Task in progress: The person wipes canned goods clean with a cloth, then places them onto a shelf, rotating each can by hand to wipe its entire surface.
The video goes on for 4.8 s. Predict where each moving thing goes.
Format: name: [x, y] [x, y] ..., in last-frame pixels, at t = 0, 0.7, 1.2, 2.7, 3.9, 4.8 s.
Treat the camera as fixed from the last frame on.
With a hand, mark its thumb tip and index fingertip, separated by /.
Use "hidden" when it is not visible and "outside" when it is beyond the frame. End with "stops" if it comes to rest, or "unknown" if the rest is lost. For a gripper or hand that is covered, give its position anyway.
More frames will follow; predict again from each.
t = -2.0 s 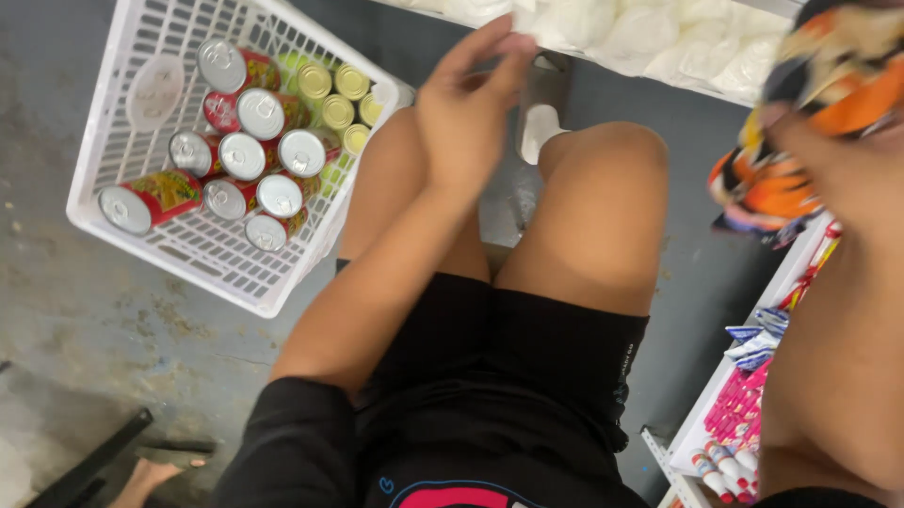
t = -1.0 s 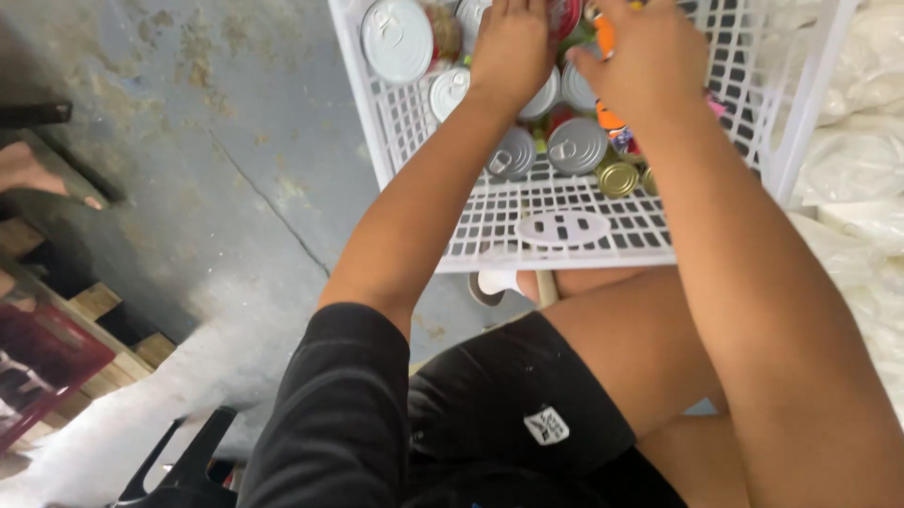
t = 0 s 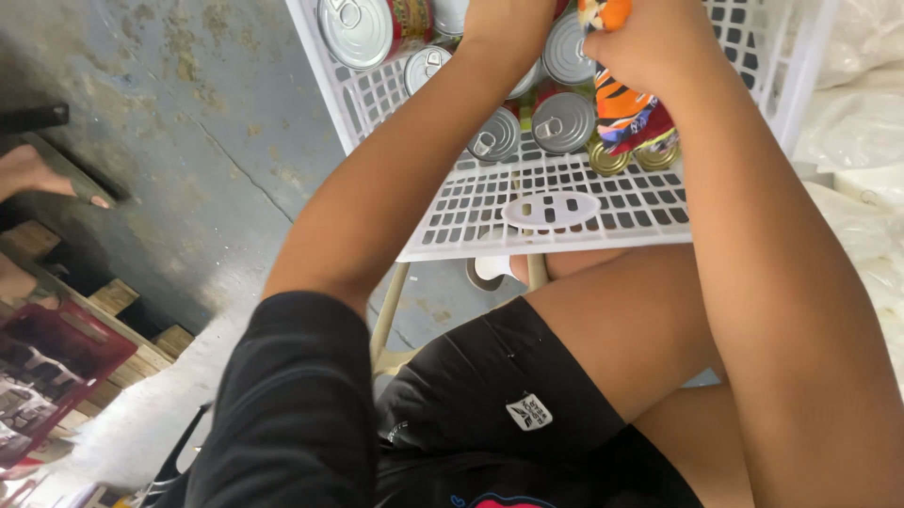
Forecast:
orange and black patterned cloth: [623, 93] outside outside outside outside outside
right hand: [598, 43]/[620, 23] outside outside outside outside outside

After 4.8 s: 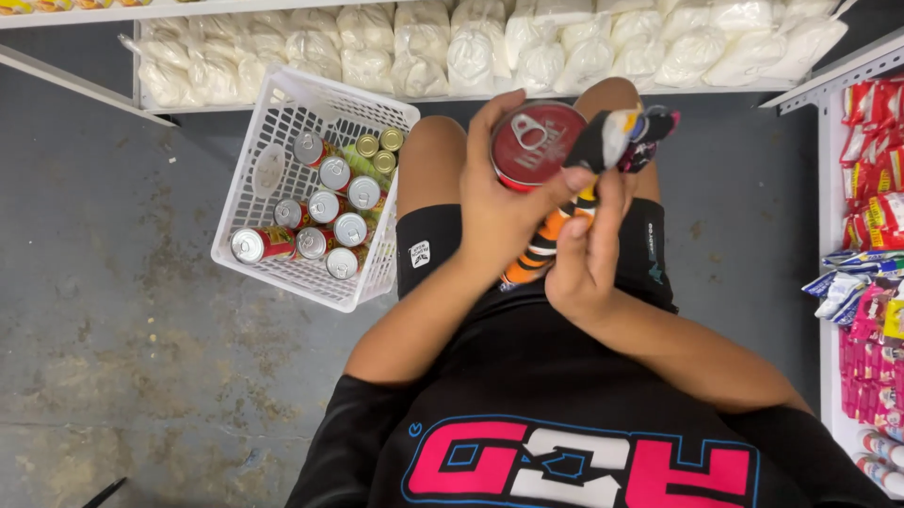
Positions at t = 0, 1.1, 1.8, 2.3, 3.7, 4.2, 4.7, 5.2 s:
red-lidded food can: [540, 148] [562, 203] [564, 189] [572, 175] [556, 159] [583, 198] [586, 198] [564, 150]
orange and black patterned cloth: [590, 183] [625, 188] [622, 189] [605, 225] [617, 219] [628, 233] [621, 253] [597, 227]
left hand: [588, 185]/[524, 107] [552, 196]/[557, 139] [545, 158]/[561, 131] [550, 168]/[553, 126] [592, 186]/[536, 100] [607, 220]/[552, 139] [626, 220]/[549, 138] [603, 169]/[529, 102]
right hand: [592, 211]/[628, 156] [638, 191]/[613, 129] [648, 200]/[636, 140] [680, 167]/[623, 136] [646, 114]/[594, 110] [642, 102]/[587, 98] [644, 126]/[584, 101] [643, 119]/[596, 116]

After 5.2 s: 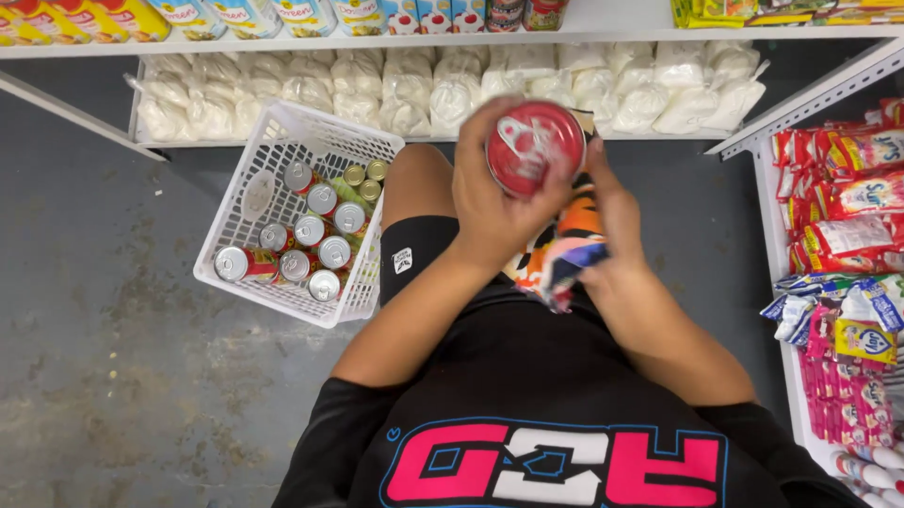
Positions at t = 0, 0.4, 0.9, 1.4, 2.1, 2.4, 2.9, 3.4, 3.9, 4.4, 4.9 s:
red-lidded food can: [535, 151] [566, 206] [564, 196] [566, 212] [549, 143] [541, 150] [535, 132] [528, 146] [516, 142] [531, 130] [531, 155]
orange and black patterned cloth: [569, 233] [611, 233] [604, 244] [617, 238] [576, 215] [569, 230] [568, 211] [562, 216] [533, 224] [554, 201] [550, 232]
left hand: [569, 168]/[505, 108] [574, 215]/[553, 154] [569, 204]/[556, 149] [560, 200]/[565, 154] [595, 179]/[526, 91] [588, 194]/[521, 105] [579, 165]/[508, 93] [575, 178]/[500, 110] [556, 171]/[490, 96] [565, 184]/[486, 94] [567, 165]/[513, 102]
right hand: [603, 136]/[564, 136] [596, 139]/[553, 148] [609, 153]/[571, 150] [594, 170]/[571, 142] [610, 112]/[593, 104] [603, 113]/[574, 120] [595, 103]/[573, 97] [595, 125]/[575, 105] [573, 138]/[552, 129] [599, 139]/[574, 119] [590, 143]/[558, 134]

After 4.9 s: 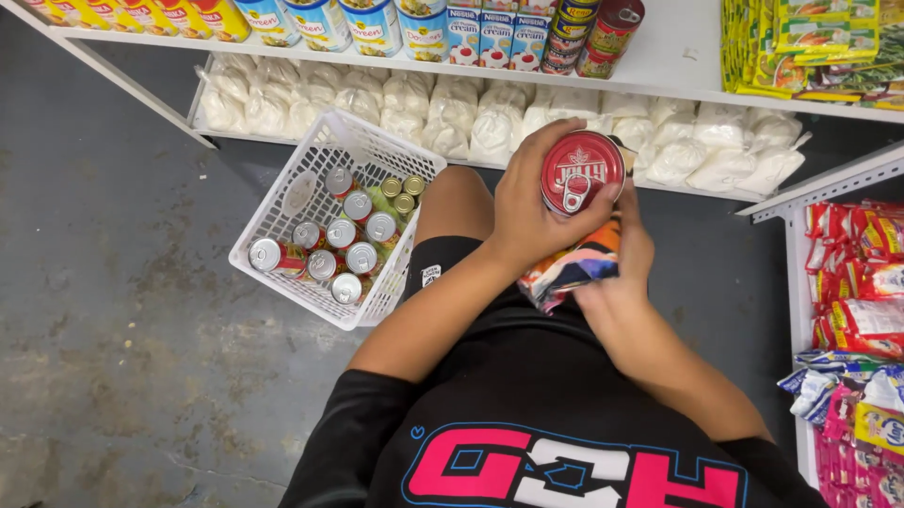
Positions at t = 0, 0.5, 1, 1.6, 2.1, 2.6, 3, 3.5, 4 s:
red-lidded food can: [582, 175] [587, 186] [607, 192] [595, 172] [588, 201] [594, 220] [582, 183] [585, 164] [586, 170]
orange and black patterned cloth: [582, 254] [609, 240] [646, 228] [608, 231] [626, 239] [638, 242] [599, 249] [583, 245] [627, 197]
left hand: [615, 189]/[573, 123] [605, 193]/[586, 131] [612, 172]/[626, 141] [582, 142]/[592, 120] [595, 191]/[596, 144] [594, 200]/[594, 161] [587, 166]/[572, 134] [587, 150]/[566, 116] [579, 175]/[559, 122]
right hand: [635, 174]/[605, 161] [625, 157]/[599, 149] [640, 130]/[604, 139] [623, 130]/[593, 126] [640, 140]/[595, 142] [645, 153]/[607, 150] [647, 158]/[617, 143] [644, 176]/[609, 162] [651, 141]/[613, 131]

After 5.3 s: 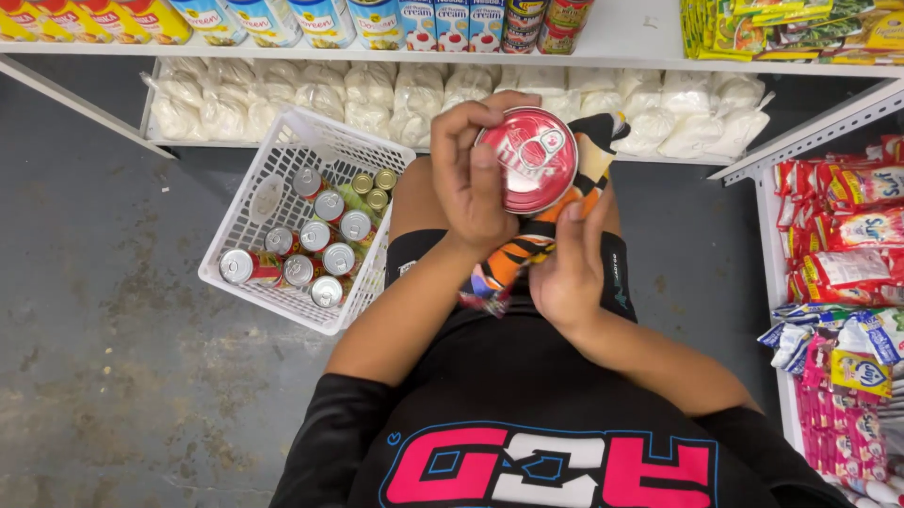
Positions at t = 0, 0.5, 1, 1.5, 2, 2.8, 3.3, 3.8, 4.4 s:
red-lidded food can: [525, 161] [527, 175] [517, 166] [523, 180] [536, 193] [494, 175] [497, 148] [538, 169] [562, 227]
orange and black patterned cloth: [548, 226] [546, 245] [535, 229] [546, 242] [568, 242] [542, 170] [536, 180] [568, 216] [600, 195]
left hand: [497, 152]/[501, 120] [518, 159]/[506, 130] [503, 149]/[494, 125] [497, 150]/[493, 111] [499, 164]/[501, 131] [457, 148]/[471, 121] [454, 138]/[463, 121] [507, 159]/[494, 110] [550, 205]/[563, 165]
right hand: [598, 195]/[583, 154] [593, 172]/[560, 147] [587, 189]/[554, 170] [576, 165]/[559, 164] [594, 150]/[567, 129] [530, 214]/[539, 158] [522, 224]/[520, 180] [584, 127]/[546, 126] [604, 133]/[556, 127]

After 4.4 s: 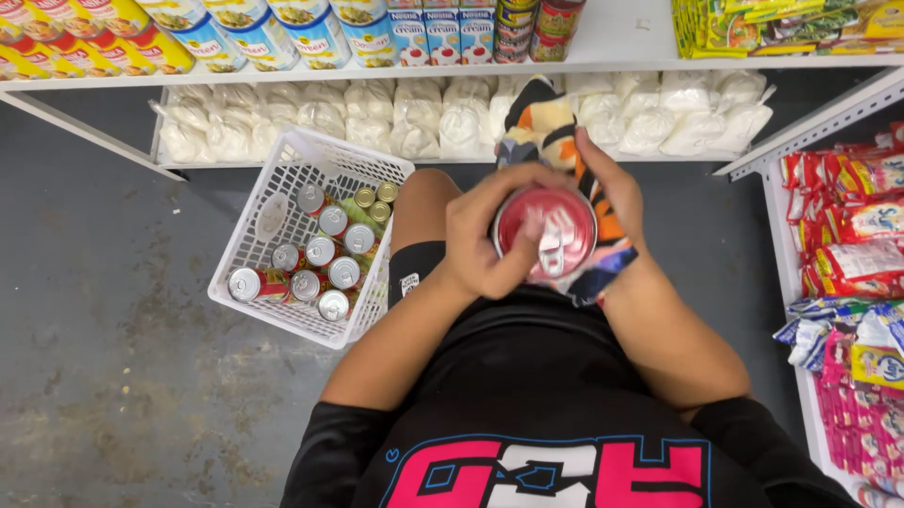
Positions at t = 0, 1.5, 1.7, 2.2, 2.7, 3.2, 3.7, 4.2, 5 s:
red-lidded food can: [545, 233] [498, 179] [515, 195] [501, 225] [522, 220] [538, 250] [550, 276] [526, 263] [525, 253]
orange and black patterned cloth: [586, 198] [556, 174] [569, 191] [539, 164] [574, 213] [571, 204] [553, 203] [568, 239] [568, 237]
left hand: [531, 211]/[542, 171] [483, 175]/[481, 130] [490, 188]/[486, 137] [486, 217]/[481, 173] [488, 221]/[482, 204] [502, 240]/[507, 225] [523, 276]/[523, 264] [492, 261]/[497, 245] [490, 247]/[496, 239]
right hand: [585, 137]/[539, 133] [545, 225]/[561, 174] [598, 154]/[551, 119] [550, 217]/[541, 155] [579, 149]/[528, 150] [577, 159]/[548, 154] [567, 162]/[532, 165] [556, 179]/[520, 190] [538, 209]/[530, 174]

